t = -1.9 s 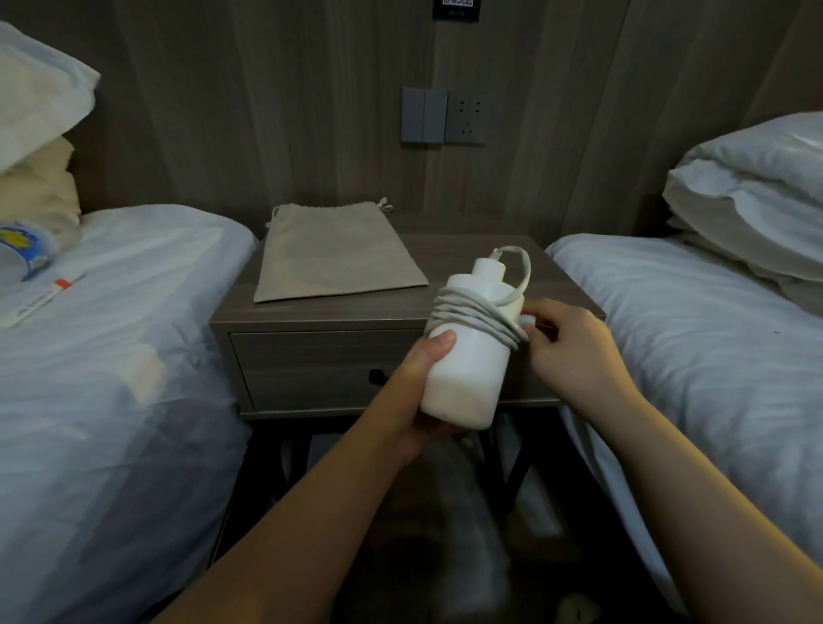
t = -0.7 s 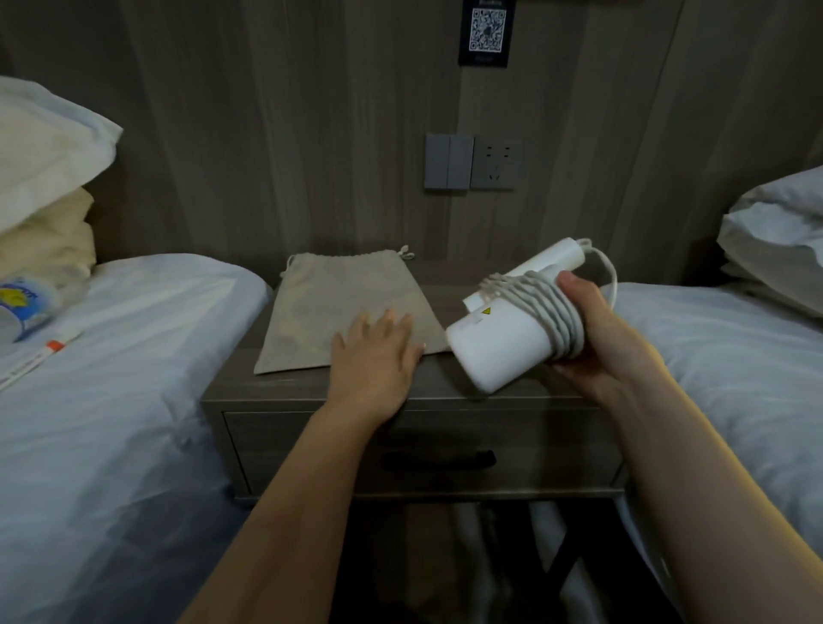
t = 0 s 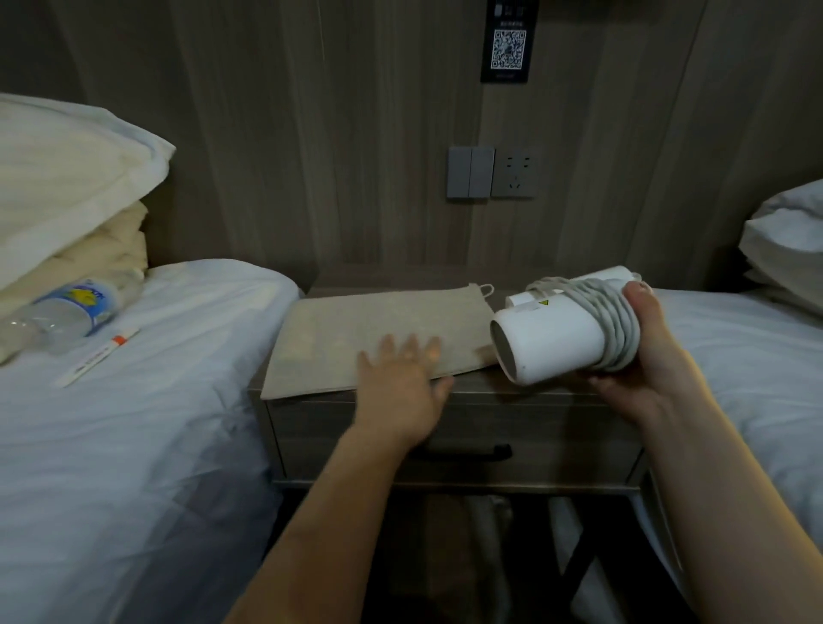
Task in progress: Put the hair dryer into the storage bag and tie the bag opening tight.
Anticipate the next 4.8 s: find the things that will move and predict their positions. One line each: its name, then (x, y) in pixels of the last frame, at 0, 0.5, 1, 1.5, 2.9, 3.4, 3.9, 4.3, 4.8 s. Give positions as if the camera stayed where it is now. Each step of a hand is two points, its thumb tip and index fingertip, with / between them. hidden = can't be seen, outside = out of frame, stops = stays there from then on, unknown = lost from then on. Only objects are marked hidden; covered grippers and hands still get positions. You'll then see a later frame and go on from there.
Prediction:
white hair dryer with cord: (568, 329) (585, 332) (570, 344) (524, 356) (519, 335) (505, 336) (498, 340) (492, 340) (480, 330)
beige drawstring storage bag: (381, 335) (401, 334) (400, 331) (358, 326) (368, 321) (359, 342) (355, 346) (357, 346) (361, 346)
left hand: (450, 374)/(434, 336) (395, 335)/(378, 354) (425, 351)/(416, 370) (447, 326)/(450, 346) (493, 332)/(501, 333) (462, 327)/(466, 339) (454, 358)/(432, 350) (448, 370)/(435, 381) (461, 374)/(453, 392)
right hand: (621, 279)/(580, 294) (645, 279)/(591, 293) (634, 293)/(582, 309) (565, 301)/(535, 321) (525, 315)/(513, 329) (511, 321)/(508, 339) (497, 318)/(515, 344) (499, 311)/(514, 341) (473, 297)/(497, 337)

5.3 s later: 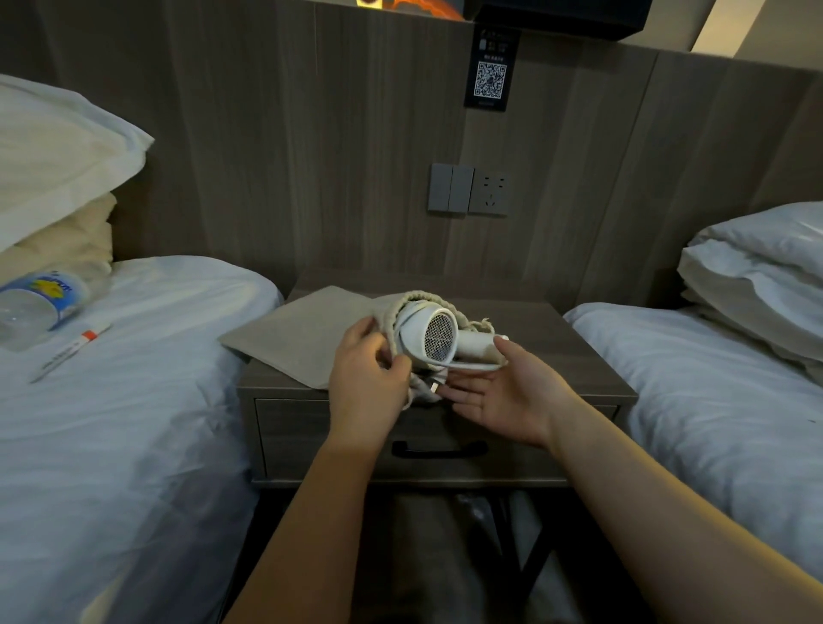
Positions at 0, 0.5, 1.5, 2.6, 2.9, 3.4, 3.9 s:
white hair dryer with cord: (435, 336) (437, 335) (440, 354) (449, 363) (478, 384) hidden hidden
beige drawstring storage bag: (328, 335) (340, 333) (408, 318) (440, 323) (466, 332) (559, 517) (467, 545)
left hand: (399, 352)/(394, 362) (406, 347)/(415, 345) (409, 349)/(404, 363) (406, 357)/(407, 357) (447, 360)/(460, 357) (482, 354)/(502, 365) (429, 444)/(435, 457)
right hand: (491, 340)/(450, 374) (466, 318)/(461, 329) (440, 348)/(456, 298) (521, 365)/(521, 374) (529, 370)/(526, 385) (654, 356)/(679, 409) (587, 515)/(606, 546)

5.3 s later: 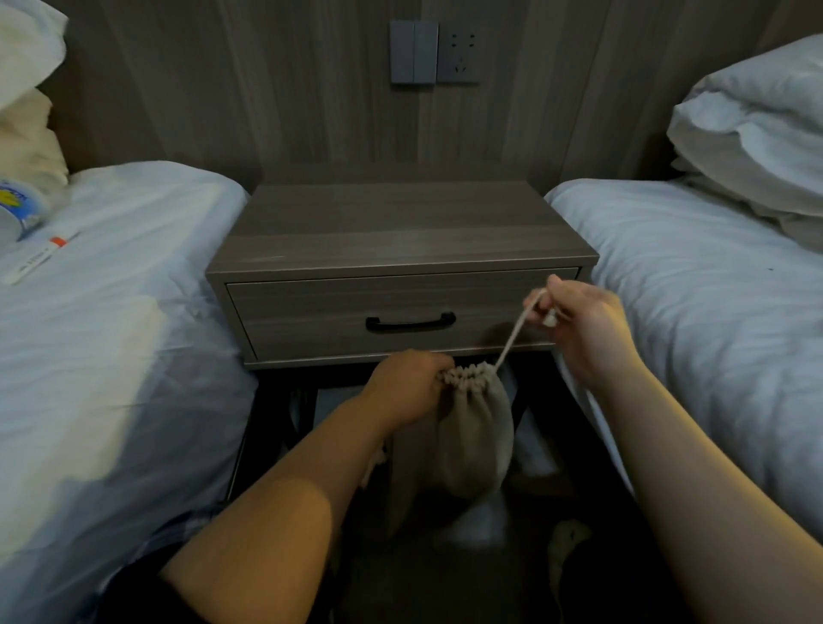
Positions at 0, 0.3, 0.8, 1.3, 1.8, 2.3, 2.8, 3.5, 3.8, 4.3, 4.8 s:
beige drawstring storage bag: (457, 440) (436, 444) (483, 407) (432, 395) (453, 411) (481, 419) (487, 451) (435, 410) (468, 414) (509, 411) (503, 404)
left hand: (440, 376)/(448, 379) (440, 368)/(454, 372) (417, 328)/(424, 345) (392, 312)/(407, 331) (372, 325)/(382, 332) (483, 379)/(470, 350) (502, 349)/(487, 376) (418, 298)/(419, 320) (440, 337)/(446, 322) (483, 398)/(480, 335) (492, 373)/(475, 324)
right hand: (541, 283)/(538, 309) (470, 384)/(464, 375) (488, 327)/(503, 352) (503, 346)/(505, 369) (534, 323)/(531, 346) (505, 305)/(502, 331) (564, 313)/(552, 336) (446, 384)/(451, 364) (488, 335)/(490, 325) (535, 309)/(536, 305) (522, 298)/(516, 297)

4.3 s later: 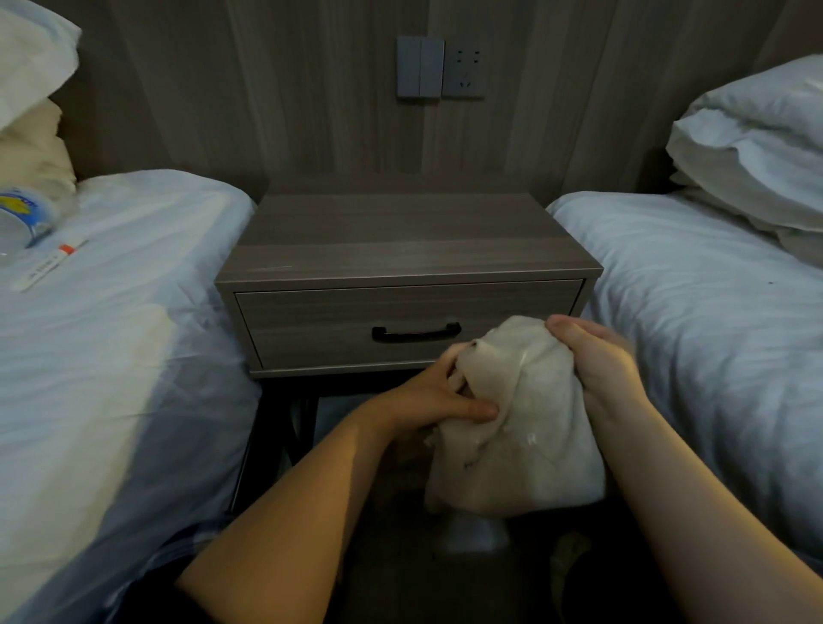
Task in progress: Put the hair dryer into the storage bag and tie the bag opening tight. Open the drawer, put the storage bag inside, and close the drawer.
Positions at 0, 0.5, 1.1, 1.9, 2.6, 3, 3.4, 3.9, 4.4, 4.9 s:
beige drawstring storage bag: (517, 422) (511, 415) (510, 376) (550, 330) (498, 322) (468, 317) (468, 326) (474, 325) (482, 329) (488, 317)
wooden drawer with black handle: (415, 327) (415, 327) (415, 327) (421, 353) (423, 435) stops
left hand: (491, 410)/(488, 347) (502, 384)/(483, 335) (458, 318)/(460, 306) (407, 329)/(409, 324) (350, 241)/(408, 271) (426, 288)/(431, 315) (435, 299)/(437, 321) (433, 322)/(435, 329) (427, 332)/(443, 292) (412, 286)/(421, 254)
right hand: (542, 321)/(544, 318) (530, 310)/(524, 309) (527, 335)/(513, 337) (592, 295)/(570, 306) unknown

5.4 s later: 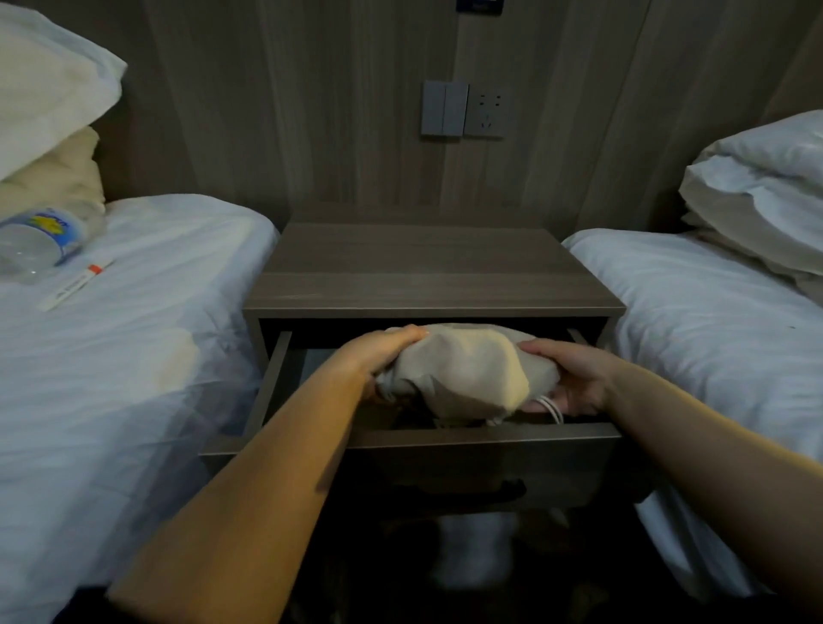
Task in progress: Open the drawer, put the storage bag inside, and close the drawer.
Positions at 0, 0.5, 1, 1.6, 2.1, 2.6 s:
beige drawstring storage bag: (468, 371) (450, 371) (468, 378) (465, 361) hidden hidden
wooden drawer with black handle: (457, 476) (457, 476) (457, 476) (457, 453) (445, 376) (443, 353)
left hand: (426, 328)/(427, 345) (415, 372)/(393, 337) (459, 377)/(452, 349) (465, 424)/(470, 413) (448, 345)/(438, 326) (418, 332)/(427, 272)
right hand: (513, 353)/(512, 364) (489, 354)/(486, 346) (498, 356)/(512, 348) (515, 425)/(508, 413) (499, 358)/(496, 334) (482, 348)/(478, 287)

